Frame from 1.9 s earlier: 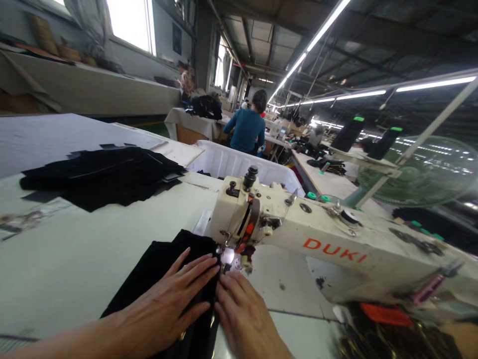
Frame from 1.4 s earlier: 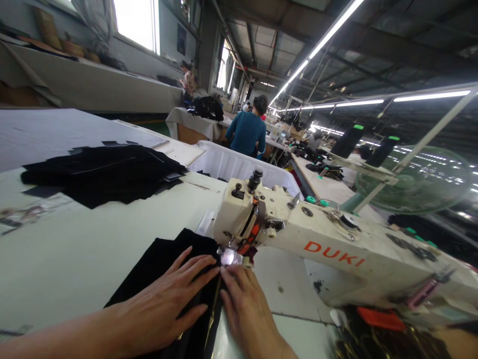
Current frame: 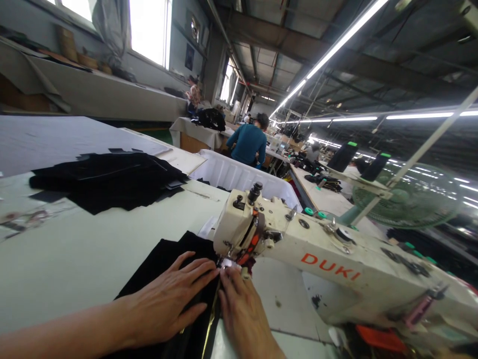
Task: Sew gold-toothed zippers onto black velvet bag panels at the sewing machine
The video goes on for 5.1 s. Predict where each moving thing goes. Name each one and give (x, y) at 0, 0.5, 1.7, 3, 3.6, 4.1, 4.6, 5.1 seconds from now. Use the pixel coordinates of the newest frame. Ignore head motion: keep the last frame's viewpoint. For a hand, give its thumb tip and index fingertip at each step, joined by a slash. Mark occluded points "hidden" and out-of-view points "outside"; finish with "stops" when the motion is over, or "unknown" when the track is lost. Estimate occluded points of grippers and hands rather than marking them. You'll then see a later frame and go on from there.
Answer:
black velvet panel with leather trim and gold ring: (174, 293) (176, 291) (159, 318) (144, 339) (159, 310) (170, 289) (168, 280) (165, 289)
gold-toothed black zipper: (212, 319) (214, 315) (247, 329) outside (212, 316) (211, 317) (215, 303) (213, 314)
left hand: (200, 303)/(222, 274) (196, 307)/(222, 275) (178, 343)/(180, 335) outside unknown
right hand: (226, 291)/(219, 271) (228, 295)/(219, 272) (272, 344)/(254, 335) (236, 324)/(215, 294) (240, 290)/(227, 275) (228, 302)/(226, 274) (234, 279)/(230, 275) (235, 272)/(232, 271)

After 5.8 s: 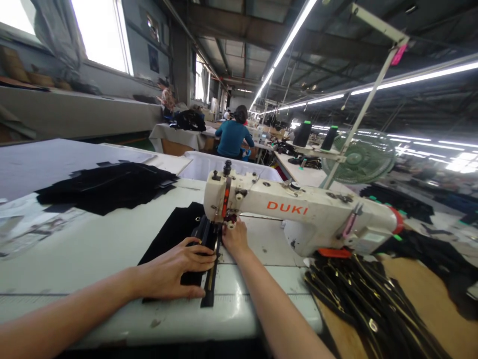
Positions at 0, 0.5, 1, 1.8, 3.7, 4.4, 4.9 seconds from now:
black velvet panel with leather trim and gold ring: (179, 243) (177, 240) (183, 228) (188, 221) (246, 246) (243, 267) (245, 261)
gold-toothed black zipper: (214, 257) (212, 255) (213, 242) (214, 234) (214, 254) (212, 266) (211, 263)
plain black velvet panel: hidden hidden hidden hidden (113, 176) (172, 264) (174, 260)
left hand: (204, 296)/(222, 266) (196, 303)/(219, 265) (199, 281)/(222, 248) (201, 264)/(218, 238) (101, 188)/(107, 189) (197, 282)/(209, 251) (199, 281)/(213, 250)
right hand: (221, 227)/(225, 221) (225, 250)/(216, 244) (226, 247)/(216, 236) (226, 249)/(213, 236) (213, 273)/(204, 264) (208, 300)/(202, 286) (219, 269)/(214, 247)

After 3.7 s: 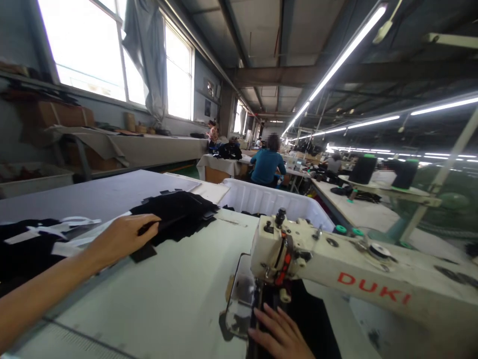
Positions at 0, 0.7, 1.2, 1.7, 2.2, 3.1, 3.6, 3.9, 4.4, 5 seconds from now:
black velvet panel with leather trim and gold ring: (299, 324) outside (302, 357) (301, 351) (300, 353) (298, 351) (297, 342) (297, 338) stops
gold-toothed black zipper: (255, 324) (256, 352) (255, 345) (254, 340) (255, 340) (255, 339) (256, 334) stops
plain black velvet panel: (170, 213) (211, 337) (212, 327) (212, 322) (214, 319) (215, 316) (218, 311) (217, 308) (221, 307) (221, 308)
left hand: (160, 226)/(164, 225) outside/(254, 328) outside/(258, 325) outside/(257, 322) outside/(253, 318) outside/(255, 317) outside/(259, 303) outside/(253, 306) (236, 357)/(259, 298) (243, 354)/(262, 296)
right hand: (255, 358)/(244, 339) outside (264, 357)/(257, 316) (258, 353)/(258, 318) outside/(256, 319) outside/(254, 317) (264, 336)/(258, 305) (267, 338)/(258, 303) (262, 326)/(259, 300) (265, 327)/(259, 298)

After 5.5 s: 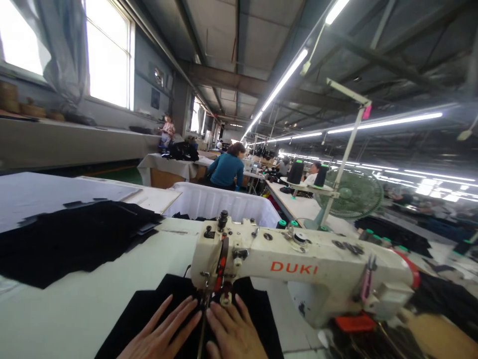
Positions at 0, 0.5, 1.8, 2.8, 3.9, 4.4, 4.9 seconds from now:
black velvet panel with leather trim and gold ring: (245, 331) outside outside outside outside outside outside
gold-toothed black zipper: (203, 329) outside outside outside outside stops
right hand: (203, 345)/(203, 314) outside outside outside outside unknown

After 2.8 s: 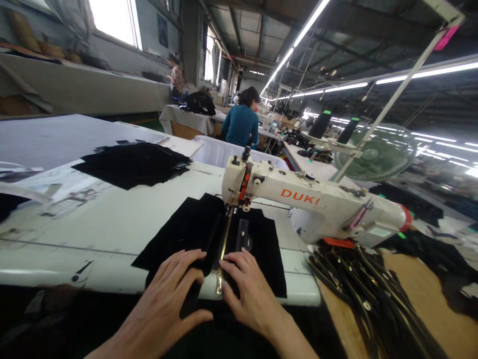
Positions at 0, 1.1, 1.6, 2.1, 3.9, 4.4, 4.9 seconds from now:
black velvet panel with leather trim and gold ring: (255, 253) (256, 251) (257, 252) (257, 252) (253, 248) (255, 239) (254, 227)
gold-toothed black zipper: (223, 249) (228, 244) (228, 243) (228, 243) (224, 244) (226, 233) (227, 221)
plain black velvet panel: (181, 241) (188, 241) (189, 242) (194, 235) (185, 241) (189, 233) (196, 220)
left hand: (206, 306)/(205, 281) (198, 279)/(222, 268) (211, 265)/(218, 270) (209, 249)/(207, 260) (202, 299)/(221, 275) (211, 272)/(225, 260) (208, 261)/(224, 236)
right hand: (225, 283)/(217, 263) (225, 278)/(221, 265) (163, 322)/(178, 289) (206, 296)/(195, 274) (225, 271)/(217, 269) (228, 254)/(222, 262) (228, 235)/(223, 239)

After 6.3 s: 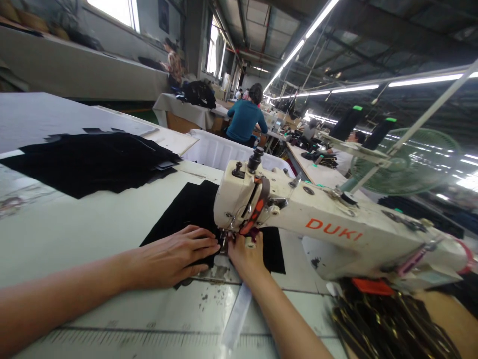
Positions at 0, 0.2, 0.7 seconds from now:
right hand: (231, 236)/(231, 238) (235, 239)/(237, 235) (228, 254)/(220, 246)

